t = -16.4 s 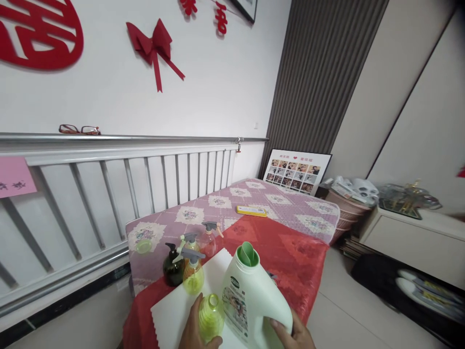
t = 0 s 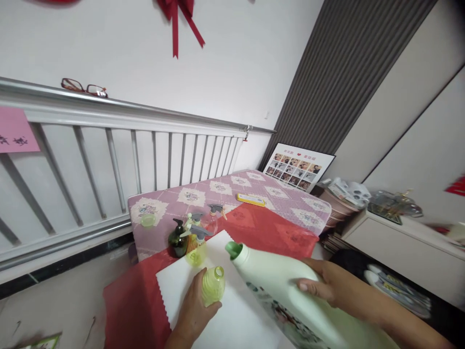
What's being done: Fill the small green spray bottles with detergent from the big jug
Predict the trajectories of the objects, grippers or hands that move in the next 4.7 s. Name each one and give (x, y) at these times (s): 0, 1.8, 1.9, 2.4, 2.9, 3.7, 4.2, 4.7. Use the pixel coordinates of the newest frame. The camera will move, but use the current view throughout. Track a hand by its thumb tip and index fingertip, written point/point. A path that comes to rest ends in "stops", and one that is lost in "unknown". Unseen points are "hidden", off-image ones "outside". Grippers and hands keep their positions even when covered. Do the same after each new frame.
big pale green detergent jug: (291, 299) (240, 252) stops
ribbed light green spray bottle: (213, 287) (206, 287) (207, 287) (213, 289) (222, 306) (221, 318) stops
gray trigger spray head with tube: hidden (277, 248) (298, 253) (322, 289) (297, 293) (261, 297) (248, 311) (243, 311)
left hand: (213, 303)/(203, 269) (208, 300)/(197, 269) (208, 301)/(197, 270) (214, 305)/(204, 270) (221, 328)/(212, 283) (221, 345)/(211, 293) stops
right hand: (297, 278)/(289, 277) (278, 253)/(279, 262) (294, 257)/(289, 265) (303, 281)/(296, 275) unknown

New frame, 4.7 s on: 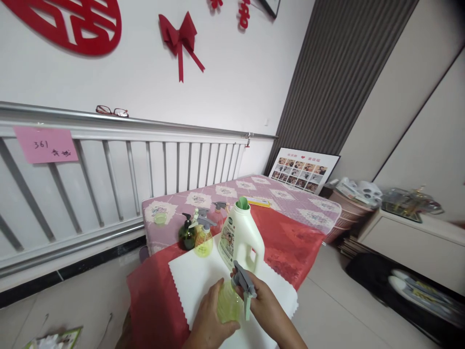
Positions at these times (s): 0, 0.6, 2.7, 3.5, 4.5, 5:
ribbed light green spray bottle: (229, 303) (230, 303) hidden (236, 320) (232, 312) (226, 309)
gray trigger spray head with tube: (244, 282) (243, 282) (233, 283) (230, 285) (233, 281) (234, 282)
right hand: (236, 285)/(229, 274) (237, 288)/(229, 276) (233, 290)/(237, 287) (233, 295)/(240, 290) (236, 295)/(234, 282) (230, 291)/(239, 289)

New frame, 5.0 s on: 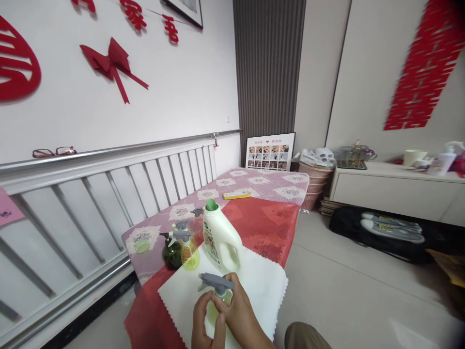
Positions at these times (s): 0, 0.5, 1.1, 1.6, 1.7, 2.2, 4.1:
ribbed light green spray bottle: (217, 314) (221, 307) (223, 313) (219, 307) (219, 307) (217, 307) (263, 242)
gray trigger spray head with tube: (217, 284) (219, 284) (220, 284) (221, 283) (222, 283) (219, 281) (266, 223)
left hand: (216, 310)/(208, 296) (221, 293)/(216, 284) (218, 293)/(216, 285) (222, 301)/(217, 284) (222, 299)/(218, 284) (221, 305)/(213, 284) unknown
right hand: (215, 294)/(223, 289) (220, 301)/(213, 280) (224, 299)/(212, 280) (221, 296)/(218, 289) (221, 296)/(219, 290) (218, 296)/(216, 288) (260, 245)/(266, 231)

